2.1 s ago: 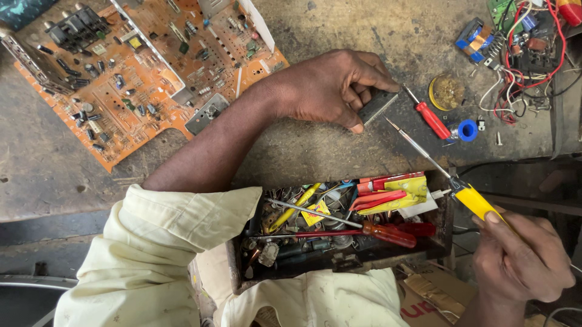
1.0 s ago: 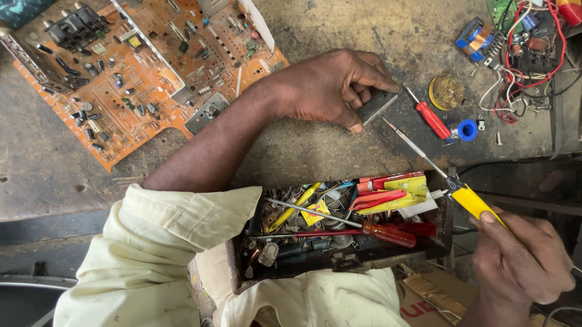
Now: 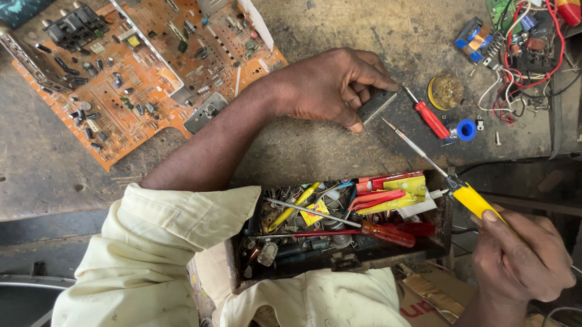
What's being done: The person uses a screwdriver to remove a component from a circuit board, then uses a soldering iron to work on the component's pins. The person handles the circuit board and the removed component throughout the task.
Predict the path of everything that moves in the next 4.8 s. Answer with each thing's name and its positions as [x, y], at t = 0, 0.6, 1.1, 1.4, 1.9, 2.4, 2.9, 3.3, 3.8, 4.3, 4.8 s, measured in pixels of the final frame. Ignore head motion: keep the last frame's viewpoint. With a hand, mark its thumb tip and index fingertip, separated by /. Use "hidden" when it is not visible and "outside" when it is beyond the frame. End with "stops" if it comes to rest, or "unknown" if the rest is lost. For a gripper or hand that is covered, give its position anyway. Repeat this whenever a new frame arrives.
right hand: [485, 213]/[491, 213] [487, 215]/[491, 214] [487, 214]/[489, 214] [486, 215]/[488, 216] [487, 214]/[489, 212] [491, 214]/[492, 215] [488, 214]/[490, 214] [486, 215]/[490, 215] [487, 213]/[489, 214] [501, 217]/[497, 216] [491, 211]/[492, 211]

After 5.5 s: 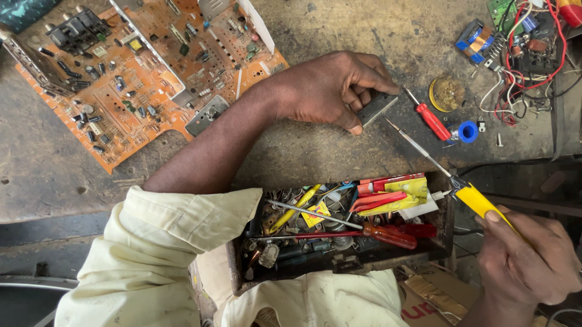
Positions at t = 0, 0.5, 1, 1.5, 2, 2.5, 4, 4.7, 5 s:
yellow-handled soldering iron: [467, 194] [468, 195] [465, 194] [490, 197] [494, 193] [468, 195] stops
right hand: [498, 218]/[495, 215] [497, 215]/[495, 215] [490, 213]/[493, 214] [517, 224]/[517, 223] [502, 229]/[512, 223] [485, 217]/[494, 216] [487, 214]/[490, 213] [499, 219]/[496, 215] [492, 221]/[495, 217]

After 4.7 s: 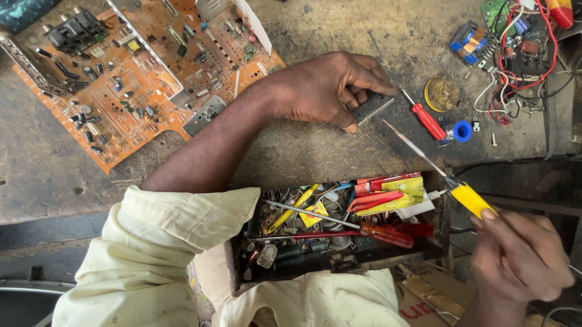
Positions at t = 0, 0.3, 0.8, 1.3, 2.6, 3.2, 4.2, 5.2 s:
right hand: [495, 216]/[491, 213] [488, 218]/[491, 214] [487, 214]/[488, 213] [483, 216]/[489, 211] [489, 212]/[488, 210] stops

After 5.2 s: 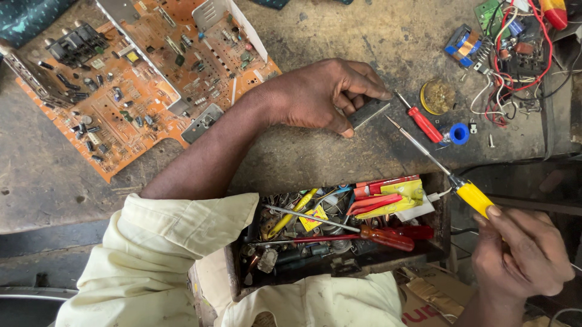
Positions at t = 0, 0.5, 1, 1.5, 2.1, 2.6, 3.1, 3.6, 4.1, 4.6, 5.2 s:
yellow-handled soldering iron: [467, 192] [464, 190] [465, 189] [473, 192] [483, 198] [467, 193] [462, 192] stops
right hand: [489, 216]/[494, 210] [488, 211]/[492, 208] [489, 211]/[493, 208] [508, 213]/[509, 209] [498, 225]/[507, 218] [482, 219]/[491, 214] [477, 216]/[489, 210] [480, 216]/[486, 212] [481, 216]/[485, 214] [488, 216]/[490, 215] [487, 214]/[485, 213]

